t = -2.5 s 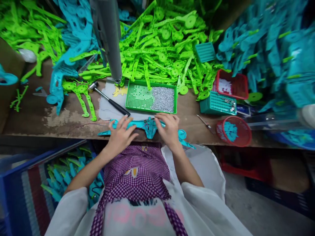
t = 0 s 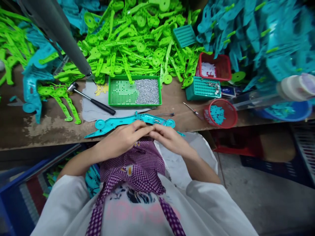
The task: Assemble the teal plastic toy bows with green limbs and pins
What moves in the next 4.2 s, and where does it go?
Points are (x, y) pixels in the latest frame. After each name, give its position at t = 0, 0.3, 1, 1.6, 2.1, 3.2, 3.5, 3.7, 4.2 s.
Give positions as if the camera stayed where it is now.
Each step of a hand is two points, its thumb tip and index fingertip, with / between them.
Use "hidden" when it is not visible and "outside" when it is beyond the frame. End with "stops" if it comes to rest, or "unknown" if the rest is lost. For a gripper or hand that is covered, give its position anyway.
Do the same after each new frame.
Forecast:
left hand: (137, 133)/(154, 126) (129, 133)/(127, 126) (134, 122)/(128, 123) (131, 122)/(126, 125) (138, 127)/(130, 132) (126, 126)/(127, 122) (124, 121)/(124, 122) (121, 119)/(120, 121) (117, 120)/(116, 121)
right hand: (146, 132)/(146, 135) (152, 118)/(151, 122) (149, 124)/(148, 126) (144, 124)/(145, 124) (143, 122)/(143, 123) (137, 124)/(138, 126) (136, 123)/(136, 123) (138, 120)/(137, 120) (135, 124)/(134, 125)

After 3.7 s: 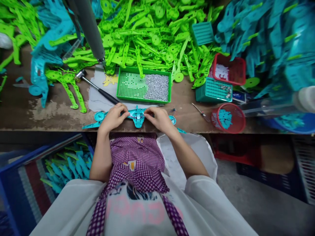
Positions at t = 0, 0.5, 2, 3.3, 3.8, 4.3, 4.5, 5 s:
teal plastic bow body: (138, 116) (138, 116) (139, 117) (149, 117) (150, 116) (150, 114) stops
thin dark red string: hidden hidden (107, 107) (89, 113) (98, 108) hidden hidden hidden
left hand: (128, 113)/(127, 115) (125, 113)/(123, 114) (102, 108)/(101, 109) (67, 108)/(71, 109) (85, 90)/(84, 93) (108, 112)/(107, 110) (97, 109)/(99, 110) (86, 113)/(92, 103)
right hand: (145, 115)/(144, 116) (142, 119)/(141, 120) (170, 117)/(169, 113) (154, 109)/(155, 108) (153, 111)/(151, 109) (132, 116)/(134, 116) (136, 118)/(138, 117) (136, 117)/(138, 116)

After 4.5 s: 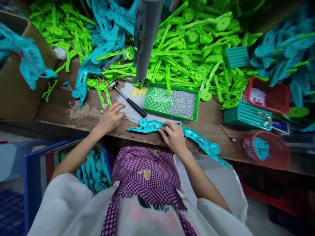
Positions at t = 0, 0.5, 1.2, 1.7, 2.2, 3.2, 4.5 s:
teal plastic bow body: (178, 130) (178, 130) (181, 133) (182, 136) (179, 133) (181, 134) (173, 132)
green plastic bow limb: (107, 94) (107, 94) (107, 94) (104, 99) (129, 144) (128, 109) (125, 120)
left hand: (123, 116)/(124, 117) (112, 117)/(119, 110) (112, 123)/(113, 123) (103, 108)/(100, 103) (117, 150)/(122, 149) (132, 110)/(125, 105) (130, 122)/(124, 118)
right hand: (159, 130)/(160, 130) (160, 130)/(161, 129) (141, 125)/(140, 124) (143, 134)/(141, 134) (142, 144)/(137, 135) (147, 126)/(146, 122) (138, 136)/(137, 133)

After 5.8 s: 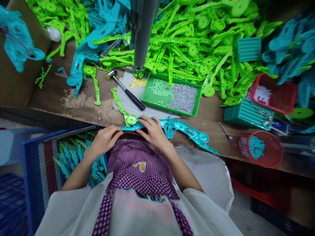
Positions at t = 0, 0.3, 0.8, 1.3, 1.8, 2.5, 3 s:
teal plastic bow body: (169, 127) (169, 127) (170, 125) (169, 125) (163, 126) (161, 125) (160, 125)
thin dark red string: (103, 110) (105, 107) (107, 101) hidden hidden hidden (135, 135)
left hand: (122, 134)/(123, 135) (119, 134)/(119, 135) (117, 110)/(117, 111) (103, 115)/(103, 115) (122, 132)/(125, 122) (125, 127)/(125, 124) (122, 123)/(121, 119)
right hand: (139, 131)/(137, 120) (136, 132)/(133, 119) (147, 128)/(148, 117) (152, 127)/(149, 120) (116, 131)/(116, 119) (119, 125)/(120, 119) (120, 117)/(125, 120)

